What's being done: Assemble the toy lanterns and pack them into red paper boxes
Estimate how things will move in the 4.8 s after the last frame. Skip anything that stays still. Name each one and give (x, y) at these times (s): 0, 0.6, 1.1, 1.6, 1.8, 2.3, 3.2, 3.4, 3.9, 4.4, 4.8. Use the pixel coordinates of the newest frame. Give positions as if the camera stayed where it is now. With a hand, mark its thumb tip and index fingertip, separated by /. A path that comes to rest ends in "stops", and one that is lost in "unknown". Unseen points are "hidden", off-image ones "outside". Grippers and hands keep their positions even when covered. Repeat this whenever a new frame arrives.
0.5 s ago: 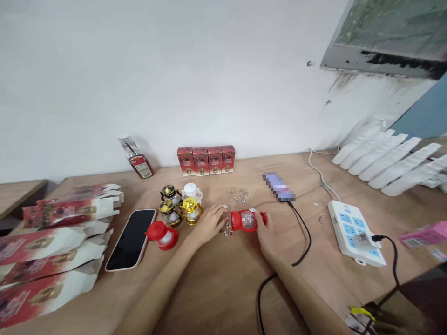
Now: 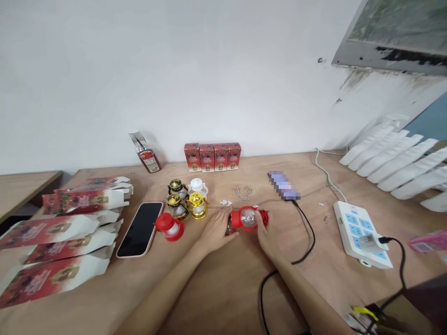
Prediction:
red toy lantern: (248, 220) (255, 214) (248, 214) (198, 227) (197, 227) (187, 237) (205, 212) (211, 229) stops
red toy lantern: (170, 226) (170, 226) (170, 226) (170, 226) (170, 226) (170, 226) (169, 226) (184, 232) (222, 203) (219, 202) (216, 205)
left hand: (238, 235)/(234, 209) (238, 231)/(240, 216) (237, 230)/(236, 217) (231, 225)/(235, 214) (235, 233)/(237, 228) (228, 254)/(231, 243) (178, 227)/(158, 216) (193, 233)/(179, 220) (221, 196)/(219, 184) (222, 199)/(217, 184) (214, 246)/(220, 237)
right hand: (257, 213)/(257, 211) (268, 207)/(262, 206) (258, 207)/(261, 200) (193, 227)/(193, 210) (206, 212)/(205, 193) (195, 232)/(193, 210) (209, 184)/(209, 176) (219, 185)/(220, 173) (226, 212)/(220, 207) (241, 175)/(237, 165) (240, 163)/(240, 148)

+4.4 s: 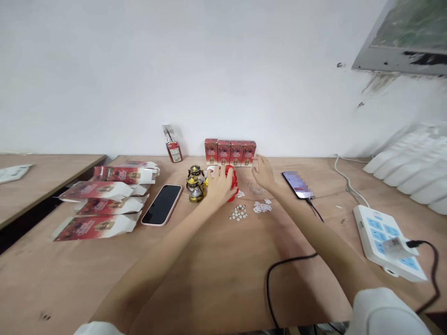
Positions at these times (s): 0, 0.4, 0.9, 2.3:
red paper box: (249, 153) (251, 154) (272, 165) (244, 214)
left hand: (235, 186)/(232, 172) (225, 226)/(230, 219) (219, 221)/(222, 211) (199, 215)/(204, 204)
right hand: (254, 168)/(251, 159) (254, 159)/(256, 145) (262, 170)/(287, 155) (260, 210)/(252, 207)

